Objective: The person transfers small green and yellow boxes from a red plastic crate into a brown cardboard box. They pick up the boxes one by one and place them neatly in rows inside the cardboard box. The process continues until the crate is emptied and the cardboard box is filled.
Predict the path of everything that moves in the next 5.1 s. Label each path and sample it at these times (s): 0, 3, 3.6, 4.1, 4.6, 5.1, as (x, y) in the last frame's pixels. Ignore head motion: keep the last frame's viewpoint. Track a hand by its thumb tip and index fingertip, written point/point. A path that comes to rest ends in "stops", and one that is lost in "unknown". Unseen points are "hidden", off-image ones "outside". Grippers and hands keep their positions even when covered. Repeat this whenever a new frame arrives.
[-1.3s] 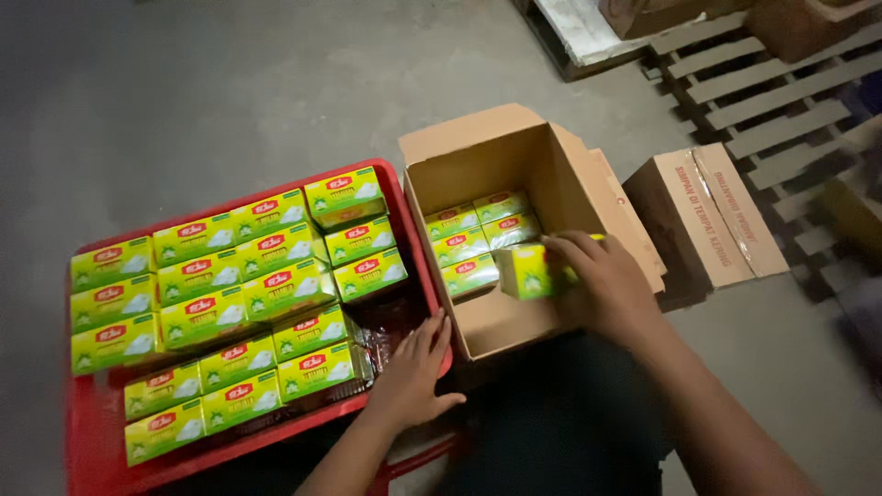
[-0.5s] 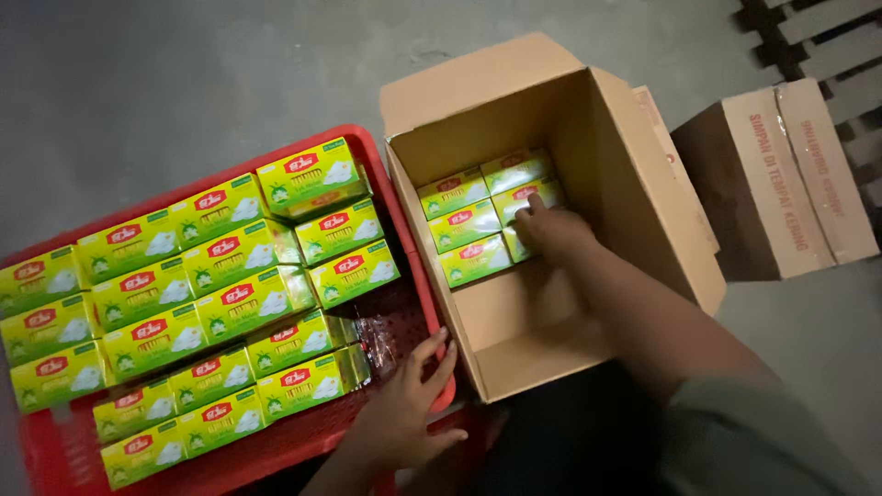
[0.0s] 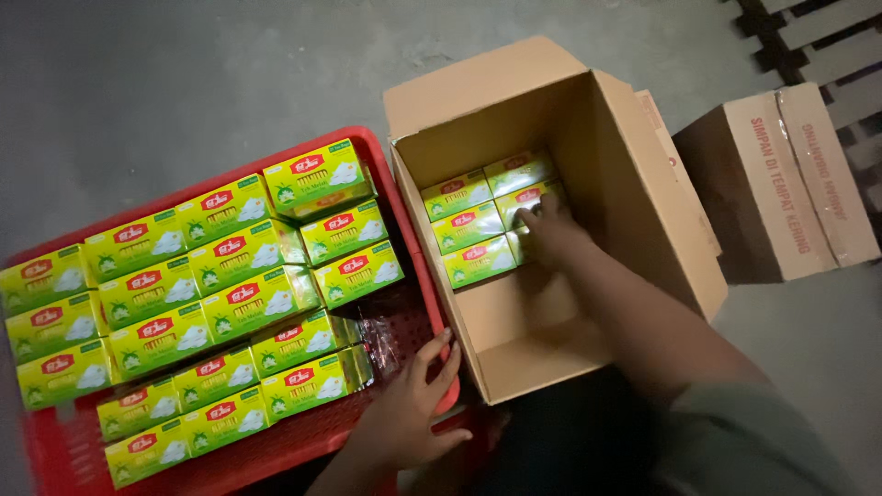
green and yellow tea box: (316, 176) (321, 303) (472, 487) (534, 294) (488, 290) (477, 297)
left hand: (471, 445)/(461, 357) (336, 346)/(292, 296) outside/(408, 427) (459, 434)/(442, 348) (456, 424)/(441, 343) (457, 424)/(444, 347)
right hand: (538, 253)/(522, 232) (540, 356)/(537, 343) outside/(500, 433) (573, 336)/(574, 278) (515, 319)/(491, 270) (498, 329)/(487, 274)

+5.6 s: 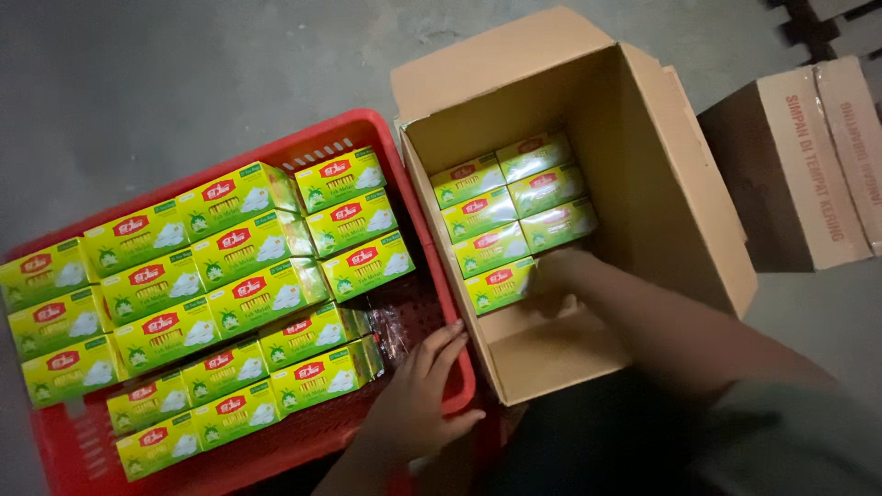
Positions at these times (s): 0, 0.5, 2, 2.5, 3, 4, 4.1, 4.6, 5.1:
green and yellow tea box: (259, 296) (259, 296) (260, 303) (270, 310) (267, 390) (567, 277) (560, 273) (555, 262) (557, 264)
left hand: (483, 422)/(468, 341) (479, 424)/(465, 341) (267, 353)/(205, 308) (247, 337)/(215, 319) (287, 448)/(202, 413) (475, 404)/(464, 348) (475, 404)/(465, 350) (470, 401)/(461, 344) (471, 399)/(460, 346)
right hand: (554, 315)/(552, 313) (545, 333)/(547, 322) unknown

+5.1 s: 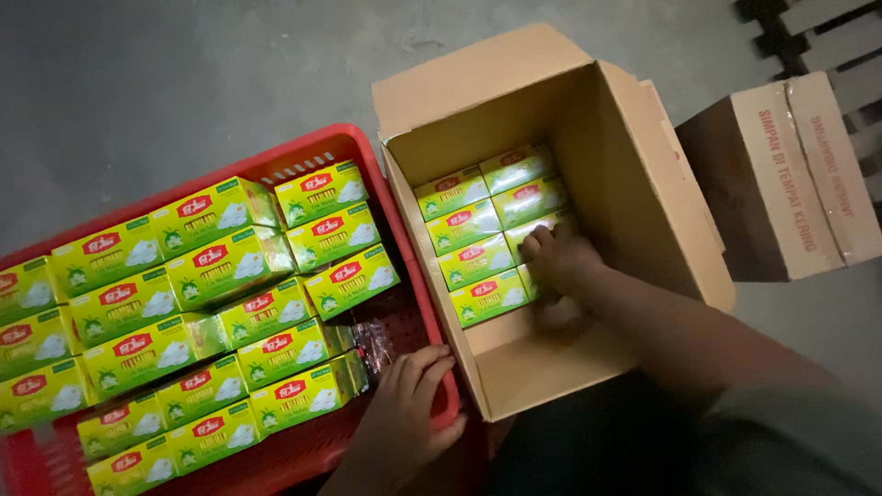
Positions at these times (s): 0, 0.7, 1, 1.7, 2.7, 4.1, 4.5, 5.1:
green and yellow tea box: (219, 266) (219, 266) (219, 266) (219, 266) (219, 266) (235, 266) (224, 297) outside
left hand: (464, 420)/(452, 367) (463, 422)/(451, 367) (461, 421)/(451, 367) (463, 424)/(452, 368) (430, 418)/(433, 411) (235, 259)/(220, 267) (249, 317)/(211, 289) outside
right hand: (542, 267)/(537, 253) (567, 321)/(559, 306) (525, 333)/(479, 316) (518, 342)/(478, 311) (558, 344)/(542, 329) unknown

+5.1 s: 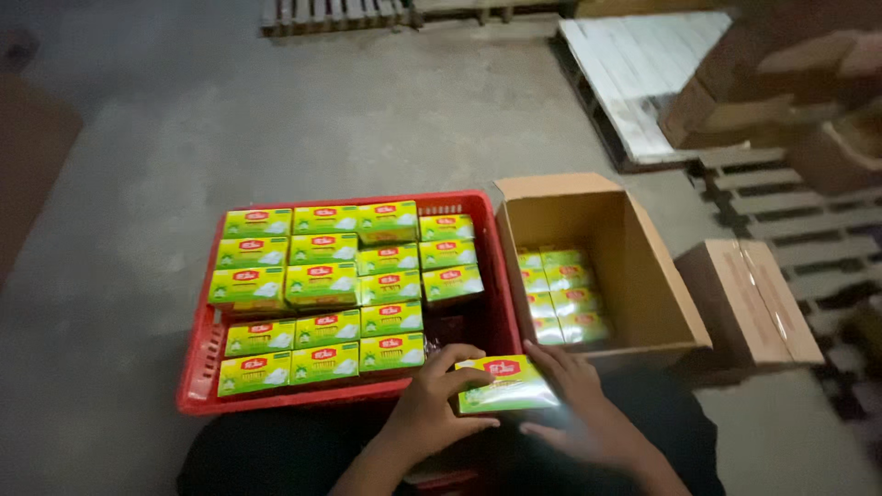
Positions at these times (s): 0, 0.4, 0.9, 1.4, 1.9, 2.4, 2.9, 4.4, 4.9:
green and yellow tea box: (504, 384) (571, 352) (566, 316) (541, 352) (538, 369) (536, 365) (539, 365) hidden hidden
left hand: (500, 431)/(492, 386) (533, 410)/(504, 316) (530, 396)/(524, 342) (526, 399)/(520, 348) (525, 401)/(521, 349) (525, 400)/(521, 347) (525, 401)/(522, 344) (393, 240)/(389, 219) (388, 238)/(388, 213)
right hand: (522, 437)/(528, 352) (598, 396)/(605, 335) (592, 349)/(587, 311) (568, 386)/(550, 349) (558, 369)/(536, 363) (560, 382)/(529, 374) (577, 380)/(579, 382) unknown

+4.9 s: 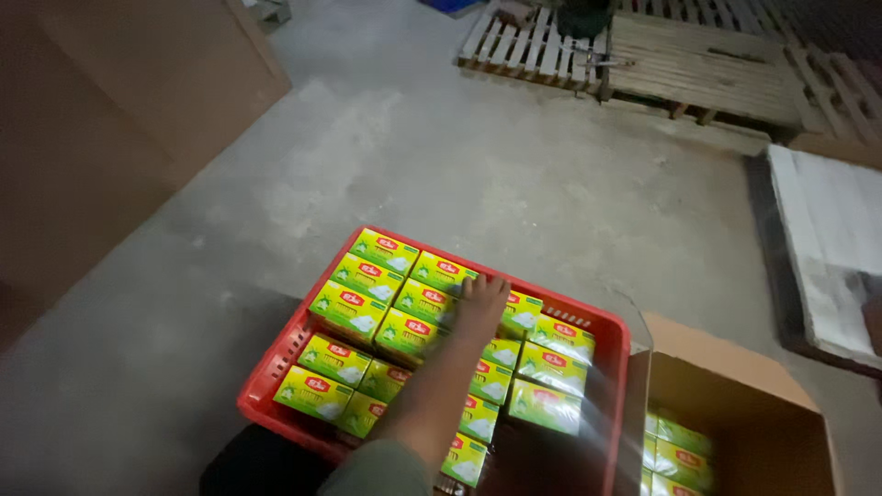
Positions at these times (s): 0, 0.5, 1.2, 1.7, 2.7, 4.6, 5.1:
green and yellow tea box: (513, 309) (572, 400) outside outside outside hidden hidden
left hand: (494, 318)/(506, 293) (554, 441)/(558, 377) outside outside outside (404, 358)/(405, 322) (399, 345)/(404, 325)

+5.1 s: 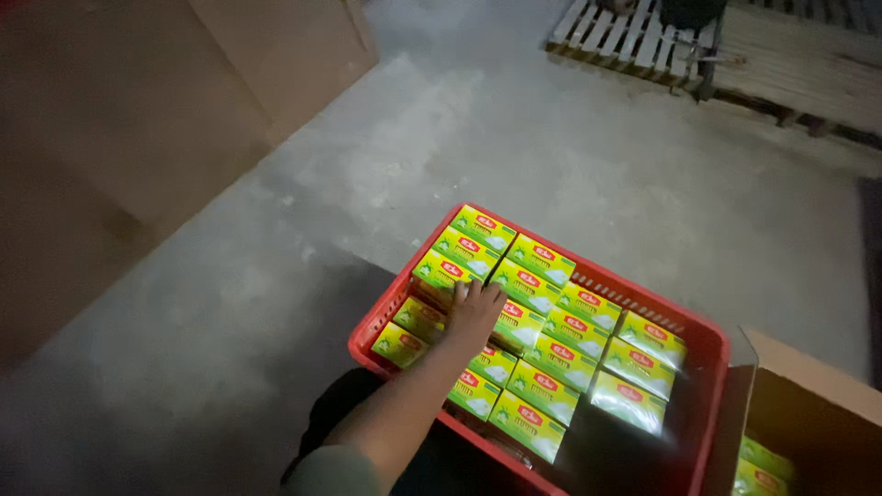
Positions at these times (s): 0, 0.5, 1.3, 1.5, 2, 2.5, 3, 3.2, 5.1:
green and yellow tea box: (510, 321) (552, 361) outside outside (762, 435) (731, 413) (728, 412) (728, 413) (743, 426)
left hand: (487, 322)/(497, 304) (534, 394)/(528, 345) outside outside outside outside outside outside (501, 309)/(509, 283)

